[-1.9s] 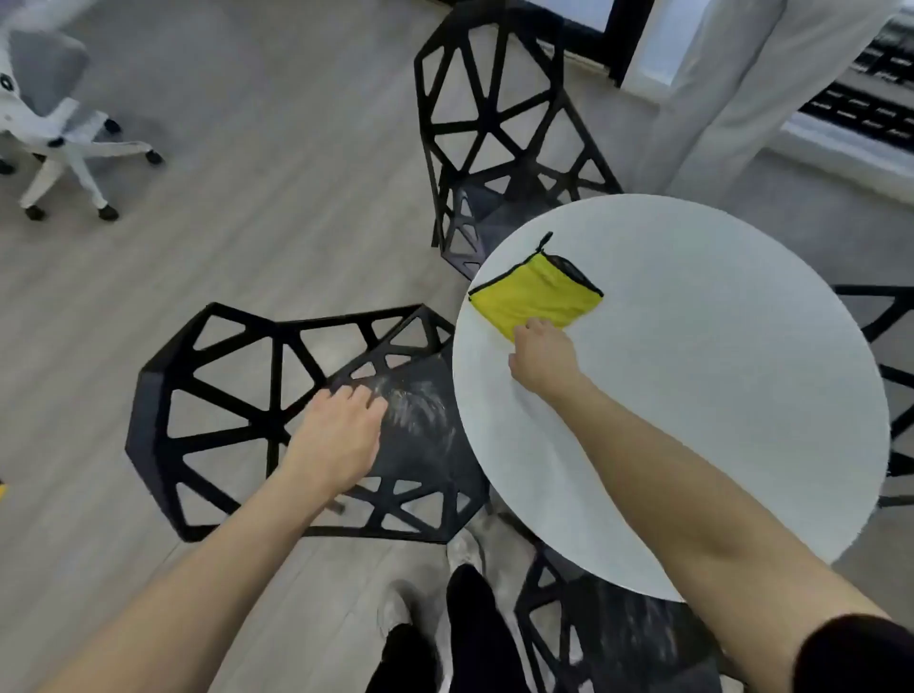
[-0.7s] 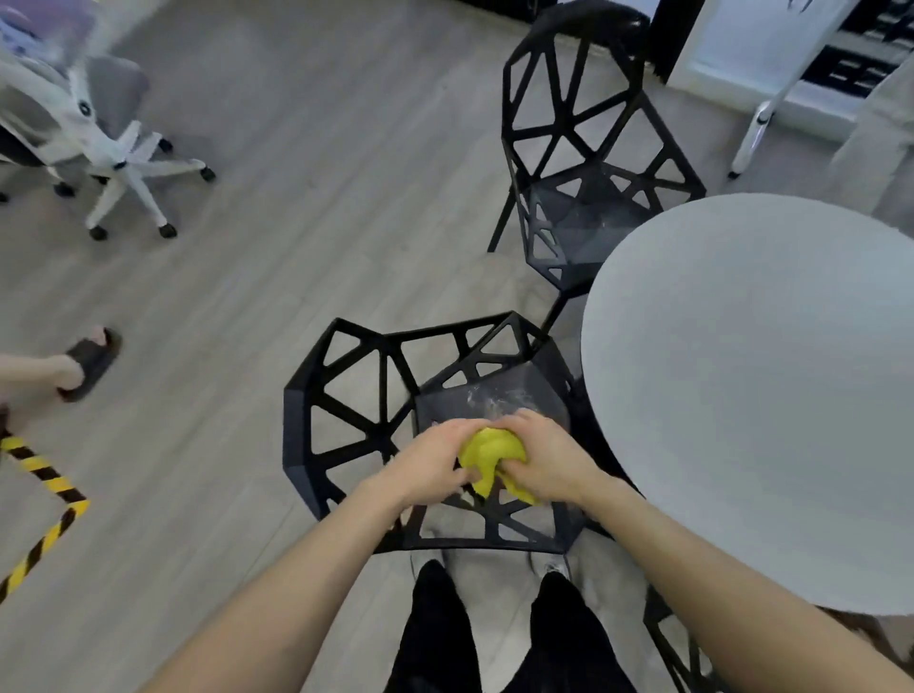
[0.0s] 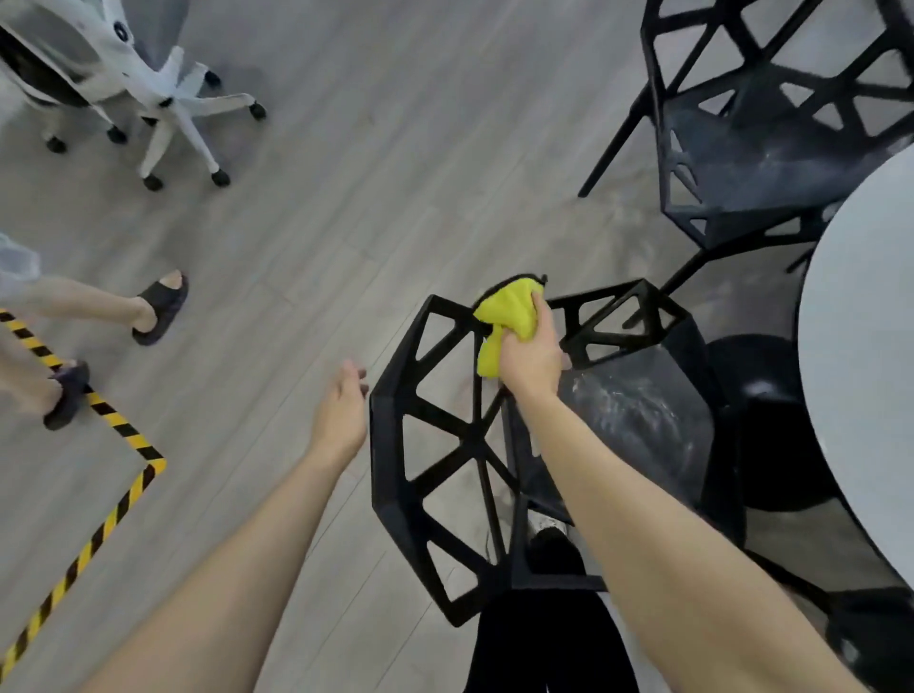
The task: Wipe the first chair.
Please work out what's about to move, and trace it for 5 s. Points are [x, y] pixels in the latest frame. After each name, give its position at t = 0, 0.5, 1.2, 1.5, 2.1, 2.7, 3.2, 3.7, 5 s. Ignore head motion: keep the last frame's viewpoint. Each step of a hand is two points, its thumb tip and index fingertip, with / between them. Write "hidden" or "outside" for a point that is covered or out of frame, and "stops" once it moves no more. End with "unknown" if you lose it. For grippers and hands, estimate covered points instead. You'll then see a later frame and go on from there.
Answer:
yellow rag with dark trim: [507, 319] [420, 329] [444, 346] [427, 365] [499, 359] [430, 411] [418, 455] [426, 486] [391, 478]
left hand: [351, 360]/[373, 377] [352, 371]/[386, 393] [354, 364]/[385, 376] [356, 364]/[370, 373] [380, 366]/[381, 408] [372, 363]/[373, 414] [373, 361]/[374, 414] [370, 362]/[388, 391] [398, 356]/[422, 390]
right hand: [510, 332]/[532, 291] [410, 351]/[422, 315] [444, 349]/[457, 318] [432, 368]/[441, 336] [517, 369]/[516, 336] [436, 432]/[436, 384] [445, 476]/[430, 434] [426, 504]/[435, 448] [394, 483]/[399, 437]

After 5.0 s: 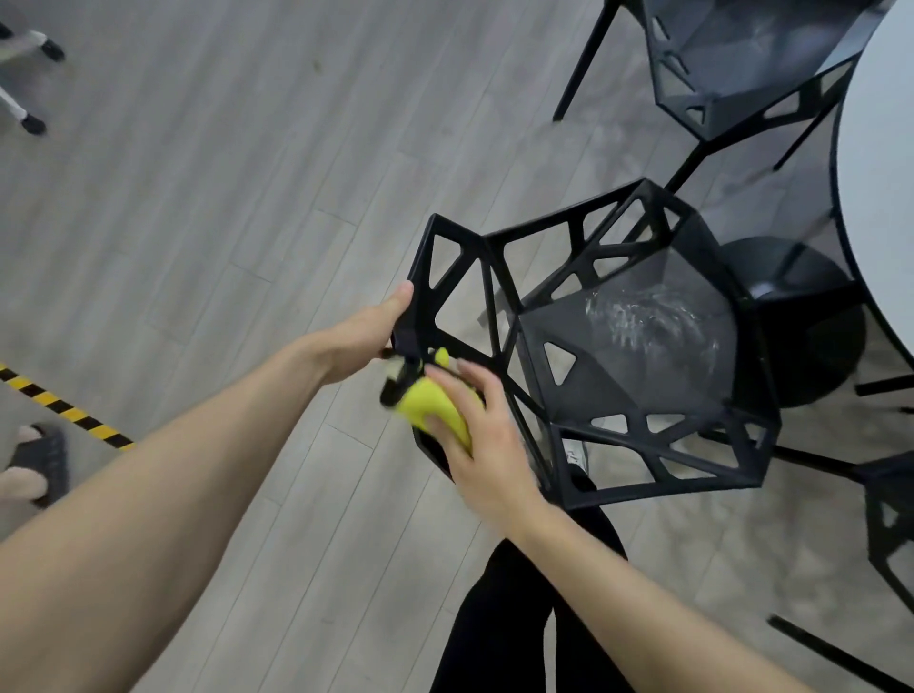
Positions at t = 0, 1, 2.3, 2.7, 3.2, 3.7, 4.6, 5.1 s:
yellow rag with dark trim: [430, 404] [477, 413] [491, 478] [497, 506] [452, 368] [500, 259] [528, 385] [513, 357]
black geometric lattice chair: [571, 357] [584, 363] [588, 366] [586, 369] [577, 367] [556, 360] [562, 352] [555, 356]
left hand: [411, 281]/[440, 318] [391, 413]/[437, 400] [387, 410]/[430, 399] [389, 408]/[433, 409] [380, 406]/[418, 421] [383, 416]/[443, 411] stops
right hand: [433, 409]/[431, 360] [477, 431]/[470, 397] [514, 511]/[492, 463] [520, 543]/[498, 489] [470, 386]/[459, 344] [503, 265]/[509, 234] [537, 381]/[516, 358] [525, 369]/[508, 331]

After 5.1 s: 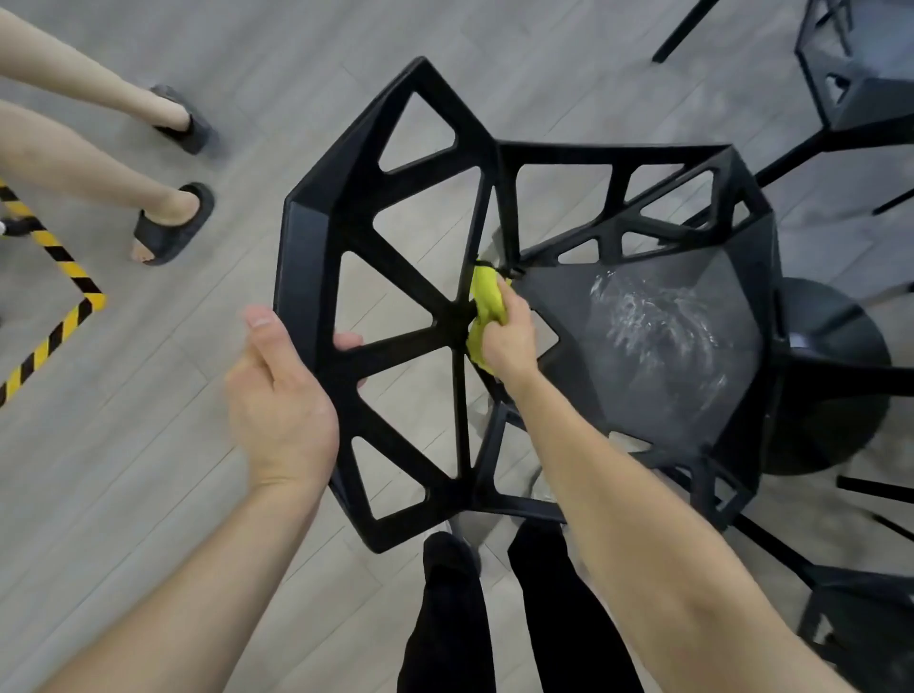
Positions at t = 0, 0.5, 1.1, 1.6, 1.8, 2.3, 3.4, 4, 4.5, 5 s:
yellow rag with dark trim: [487, 312] [479, 381] [568, 510] [410, 536] [371, 533] [458, 468] [570, 297] [564, 273] [552, 230] [570, 271]
black geometric lattice chair: [523, 321] [519, 333] [528, 358] [437, 369] [399, 380] [382, 395] [440, 318] [450, 300] [445, 292] [447, 279]
left hand: [253, 311]/[346, 337] [257, 308]/[350, 341] [435, 485]/[419, 478] [240, 403]/[236, 393] [309, 470]/[292, 469] [332, 460]/[290, 426] [488, 239]/[475, 224] [495, 218]/[484, 201] [488, 208]/[471, 200] [486, 192]/[466, 185]
right hand: [495, 330]/[494, 279] [494, 393]/[483, 346] [576, 542]/[584, 483] [408, 552]/[417, 494] [364, 549]/[391, 490] [467, 484]/[461, 439] [564, 289]/[593, 286] [566, 264]/[596, 251] [550, 196]/[562, 193] [582, 250]/[593, 252]

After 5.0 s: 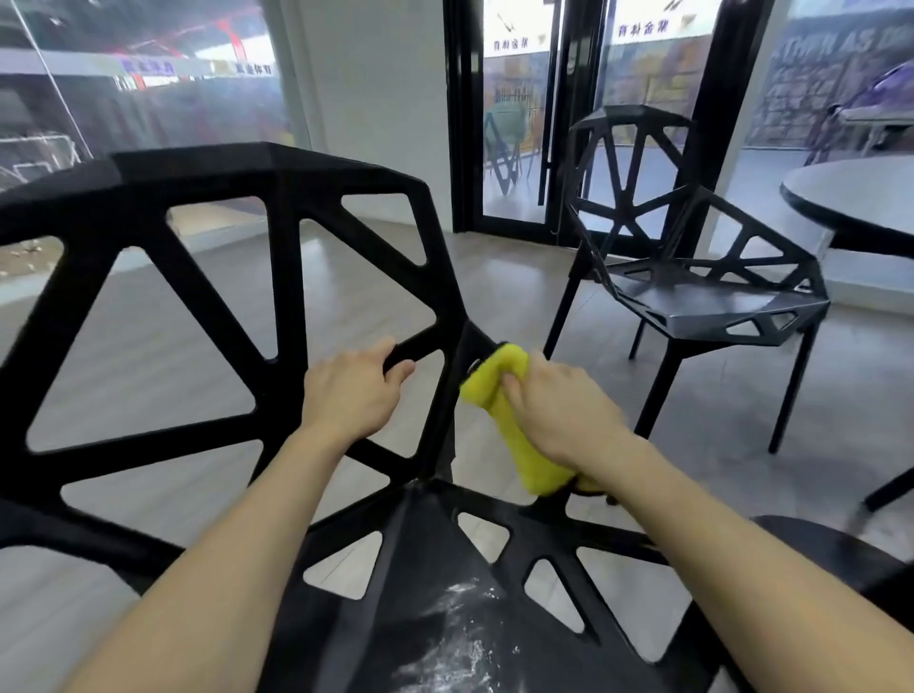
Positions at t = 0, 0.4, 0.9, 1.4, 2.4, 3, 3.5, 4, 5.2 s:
yellow rag with dark trim: [514, 414] [588, 472] [518, 403] [555, 426] [615, 460] [523, 446] [392, 334] [384, 411] [426, 463]
black geometric lattice chair: [368, 479] [364, 473] [373, 467] [381, 468] [371, 483] [322, 498] [310, 491] [305, 487] [305, 498]
left hand: [408, 356]/[388, 363] [401, 348]/[384, 359] [385, 340]/[367, 348] [513, 445]/[500, 455] [509, 448]/[488, 460] [342, 454]/[361, 438] [278, 430]/[273, 381] [255, 435]/[266, 382] [247, 434]/[265, 388]
right hand: [517, 374]/[531, 391] [587, 440]/[623, 464] [517, 380]/[553, 391] [539, 403]/[581, 423] [599, 415]/[626, 441] [514, 488]/[481, 476] [412, 300]/[420, 292] [400, 382]/[400, 373] [426, 475]/[439, 463]

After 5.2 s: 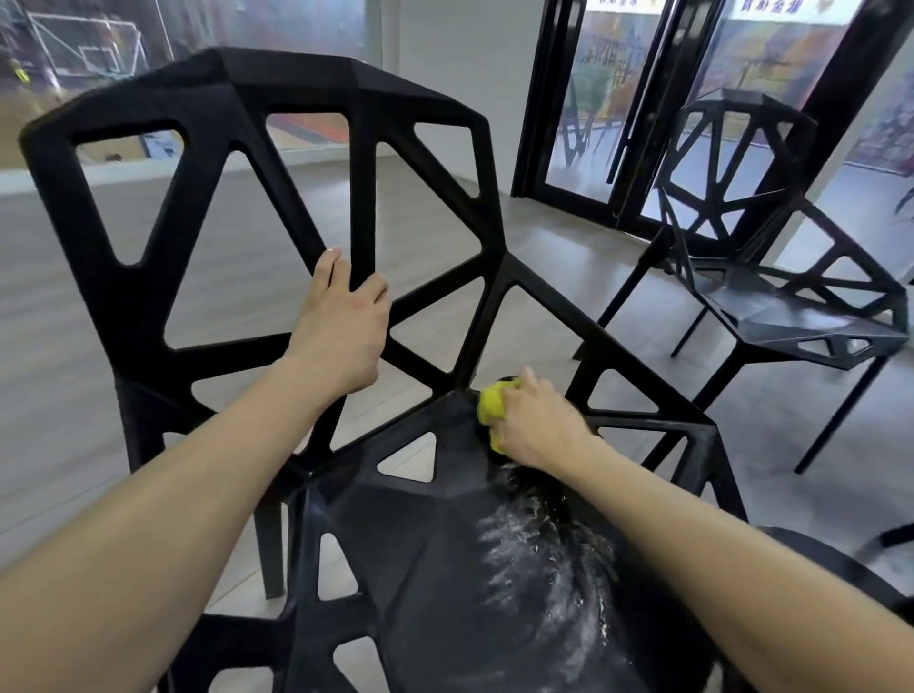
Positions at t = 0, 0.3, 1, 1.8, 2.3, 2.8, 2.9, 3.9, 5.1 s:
yellow rag with dark trim: [497, 409] [496, 417] [466, 403] [595, 435] [579, 444] [637, 496] [614, 453] [591, 424] [525, 332]
black geometric lattice chair: [400, 414] [396, 415] [407, 416] [419, 417] [420, 421] [448, 418] [449, 422] [427, 425] [427, 425]
left hand: [354, 348]/[369, 310] [352, 350]/[370, 310] [354, 358]/[365, 311] [368, 375]/[367, 307] [378, 378]/[369, 299] [444, 432]/[454, 384] [467, 460]/[480, 420] [583, 439]/[575, 380] [502, 315]/[480, 288]
right hand: [497, 419]/[507, 411] [501, 431]/[519, 428] [464, 426]/[466, 407] [592, 456]/[591, 429] [572, 464]/[579, 433] [632, 507]/[632, 477] [607, 469]/[613, 442] [608, 380]/[598, 383] [540, 293]/[544, 255]

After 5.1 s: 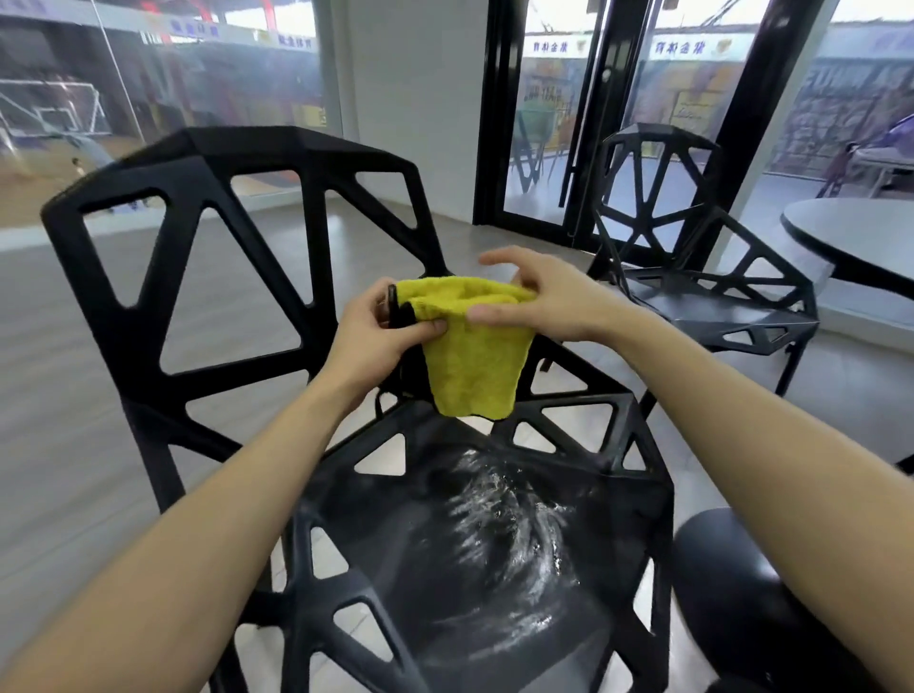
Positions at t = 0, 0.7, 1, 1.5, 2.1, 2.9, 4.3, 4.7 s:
yellow rag with dark trim: [466, 340] [426, 356] [415, 396] [443, 438] [401, 572] [382, 449] [418, 419] [314, 491]
black geometric lattice chair: [386, 421] [389, 444] [381, 409] [379, 406] [374, 421] [366, 418] [346, 415] [342, 420]
left hand: [445, 328]/[425, 307] [366, 487]/[349, 494] [314, 428]/[296, 437] [285, 507]/[240, 506] [265, 509]/[233, 501] [165, 512]/[125, 435] [157, 515]/[116, 431] [148, 512]/[106, 427]
right hand: [471, 306]/[475, 275] [428, 306]/[432, 315] [474, 385]/[440, 390] [406, 454]/[400, 416] [346, 598]/[337, 518] [330, 456]/[356, 409] [382, 408]/[397, 385] [270, 492]/[270, 452]

